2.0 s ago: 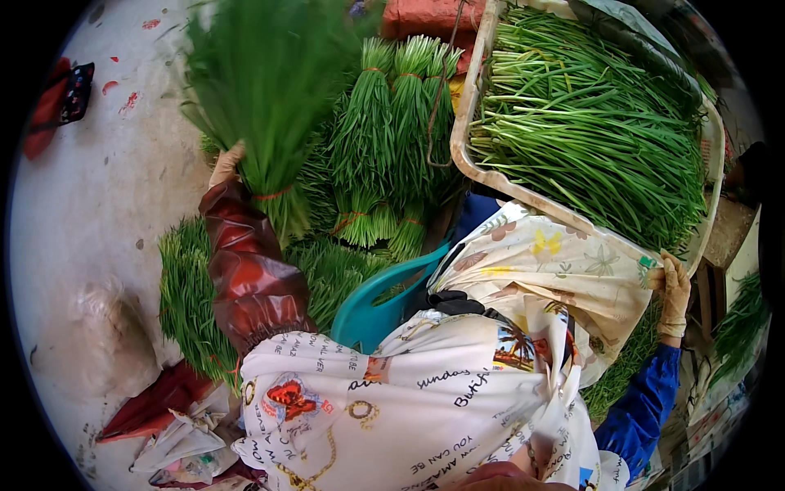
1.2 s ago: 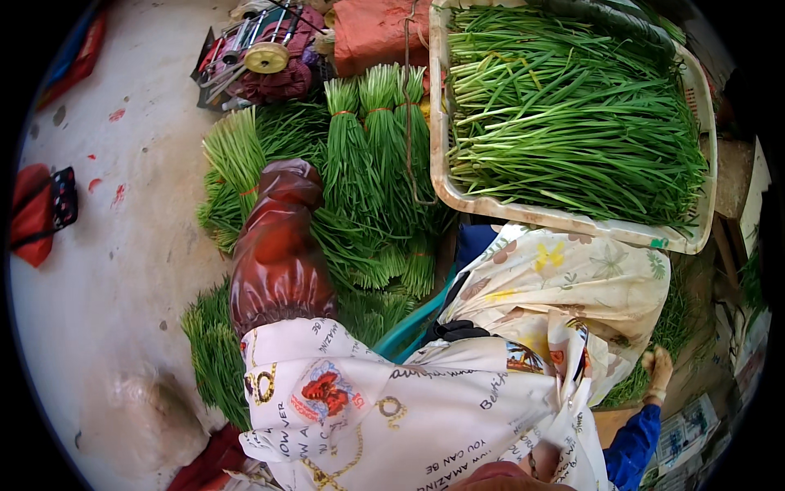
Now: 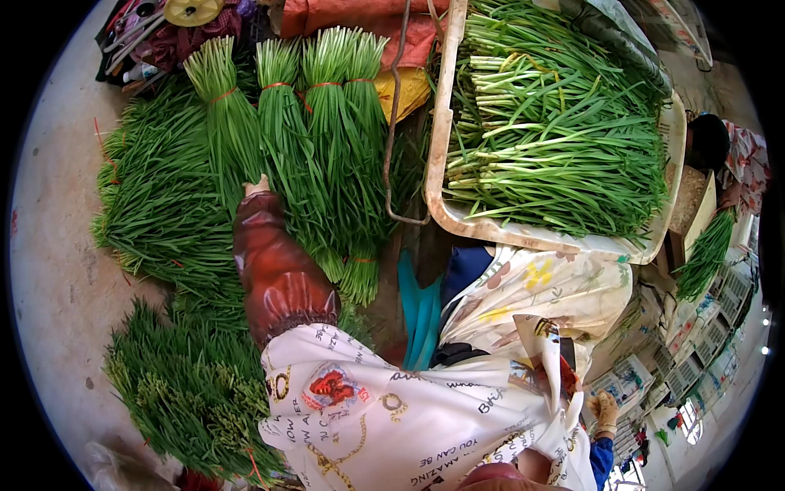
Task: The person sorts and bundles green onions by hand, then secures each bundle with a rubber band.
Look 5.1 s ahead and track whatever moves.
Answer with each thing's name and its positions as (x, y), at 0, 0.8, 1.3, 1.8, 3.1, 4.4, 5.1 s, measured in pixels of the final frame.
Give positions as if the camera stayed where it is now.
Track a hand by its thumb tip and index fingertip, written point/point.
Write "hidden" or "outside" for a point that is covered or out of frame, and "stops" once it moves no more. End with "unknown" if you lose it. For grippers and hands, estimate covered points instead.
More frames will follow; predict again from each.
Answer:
tied bundle of green onions: (233, 133) (256, 138) (278, 136) stops
red tie string: hidden hidden hidden hidden hidden (516, 474) (545, 421)
left hand: (266, 170)/(239, 184) (271, 182)/(267, 187) (329, 109)/(323, 102) (668, 339)/(671, 322) (557, 363)/(548, 357) (555, 370)/(549, 364) (551, 371)/(544, 359)
right hand: (603, 391)/(599, 390) (590, 382)/(587, 379) (586, 378)/(581, 373) (491, 448)/(490, 444) (396, 443)/(401, 433) (516, 464)/(523, 463) (473, 427)/(468, 428)

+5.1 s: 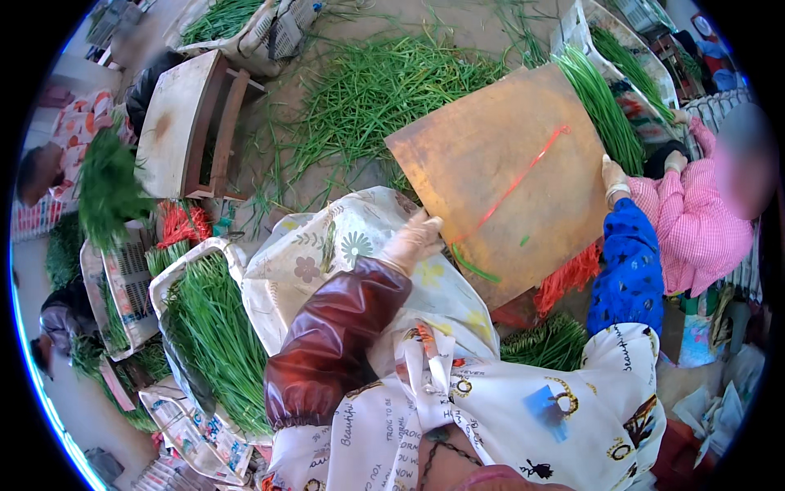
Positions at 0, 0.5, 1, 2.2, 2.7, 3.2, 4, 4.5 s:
loose handful of green onions: hidden hidden hidden hidden hidden (288, 360) (252, 391) (243, 385)
left hand: (436, 219)/(436, 208) (457, 224)/(449, 204) (242, 274)/(235, 200) (306, 444)/(301, 440) (315, 432)/(311, 436) (316, 430)/(311, 437) (287, 434)/(271, 440) (261, 444)/(251, 442)
right hand: (601, 166)/(606, 167) (603, 139)/(599, 137) (277, 265)/(256, 241) (298, 377)/(291, 375) (311, 415)/(289, 426) (319, 394)/(320, 403) (288, 397)/(270, 409) (279, 391)/(267, 409)

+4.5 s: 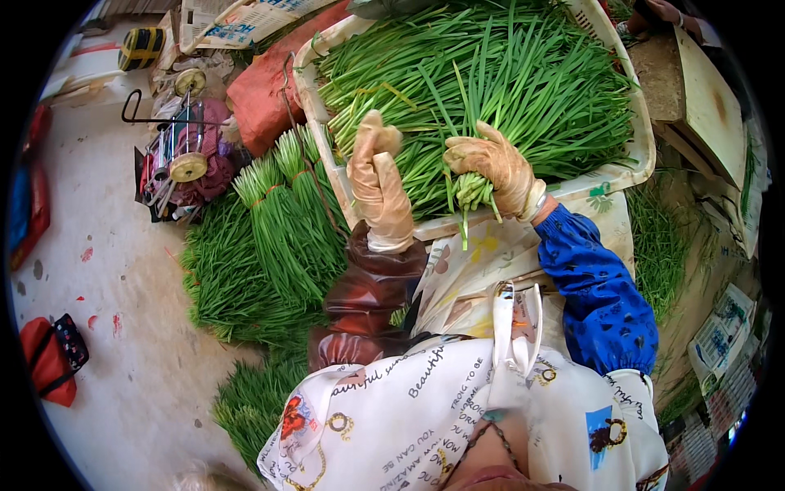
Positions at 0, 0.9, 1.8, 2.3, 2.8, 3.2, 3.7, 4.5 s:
loose handful of green onions: (493, 129) (735, 209) (611, 282) (589, 238) (560, 224) (620, 245) (671, 265) (642, 242)
left hand: (388, 156)/(379, 124) (448, 147)/(434, 116) (645, 283)/(635, 257) (625, 237)/(621, 228) (598, 224)/(588, 207) (678, 226)/(672, 220) (693, 274)/(716, 235) (571, 241)/(579, 228)

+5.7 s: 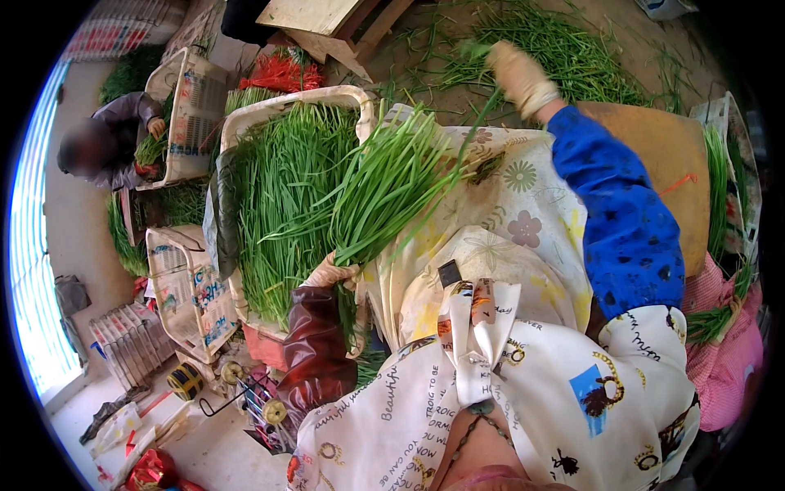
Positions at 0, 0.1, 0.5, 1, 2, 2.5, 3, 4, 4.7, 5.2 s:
loose handful of green onions: (378, 203) (383, 197) (380, 199) (386, 194) (384, 193) (384, 197) (390, 197) (389, 198) (443, 226) (423, 229)
left hand: (357, 269)/(357, 259) (361, 266)/(360, 254) (358, 265)/(356, 254) (365, 263)/(363, 253) (370, 264)/(368, 251) (366, 262)/(364, 250) (367, 260)/(366, 248) (367, 263)/(368, 244) (373, 301)/(361, 217) (381, 236)/(405, 225)
right hand: (491, 65)/(496, 58) (528, 52)/(542, 31) (423, 102)/(440, 121) (493, 43)/(494, 53) (478, 119)/(476, 117) (426, 135)/(427, 123) (486, 63)/(476, 40) (496, 126)/(491, 121) (467, 159)/(434, 157) (565, 97)/(548, 85)

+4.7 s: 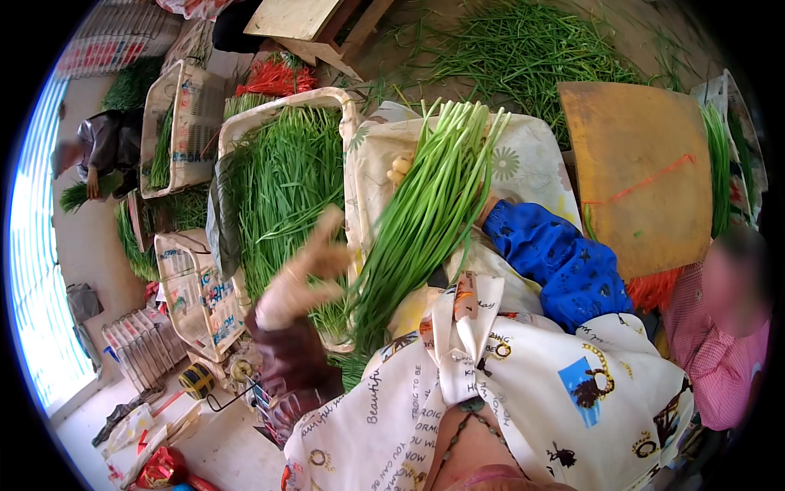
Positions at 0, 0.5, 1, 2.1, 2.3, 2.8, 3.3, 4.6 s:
loose handful of green onions: (420, 221) (400, 225) (386, 231) (393, 230) (401, 230) (403, 229) (399, 227) (395, 224)
left hand: (347, 300)/(335, 219) (357, 236)/(385, 223) (361, 251)/(373, 230) (395, 275)/(394, 243) (405, 275)/(399, 236) (404, 277)/(405, 244) (386, 276)/(391, 238) (399, 275)/(381, 226)
right hand: (438, 152)/(405, 153) (523, 75)/(506, 65) (411, 200)/(414, 173) (411, 110)/(416, 84) (417, 149)/(423, 129) (429, 145)/(425, 129) (514, 96)/(491, 77) (514, 60)/(489, 29)

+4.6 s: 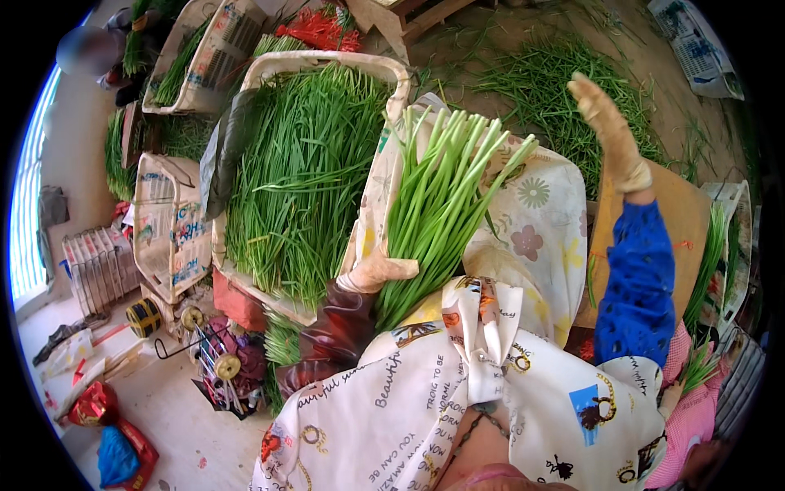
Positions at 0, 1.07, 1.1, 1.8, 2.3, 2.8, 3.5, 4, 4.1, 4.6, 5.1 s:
loose handful of green onions: (432, 215) (512, 164) (527, 144) (450, 160) (428, 151) (428, 152) (411, 168) (414, 183) (411, 184) (559, 201) (676, 243)
left hand: (419, 266)/(417, 212) (413, 256)/(422, 205) (397, 231)/(401, 182) (446, 218)/(482, 210) (436, 231)/(451, 218) (455, 238)/(458, 209) (378, 248)/(392, 254) (363, 292)/(371, 287) (354, 304)/(366, 297) (350, 256)/(366, 252) (342, 162)/(365, 157)
right hand: (597, 117)/(582, 79) (628, 48)/(585, 28) (680, 52)/(635, 15) (428, 279)/(411, 267) (459, 215)/(454, 219) (443, 203)/(440, 213) (560, 104)/(573, 81) (364, 252)/(319, 250) (369, 250)/(320, 246) (513, 204)/(495, 169) (663, 264)/(690, 254)

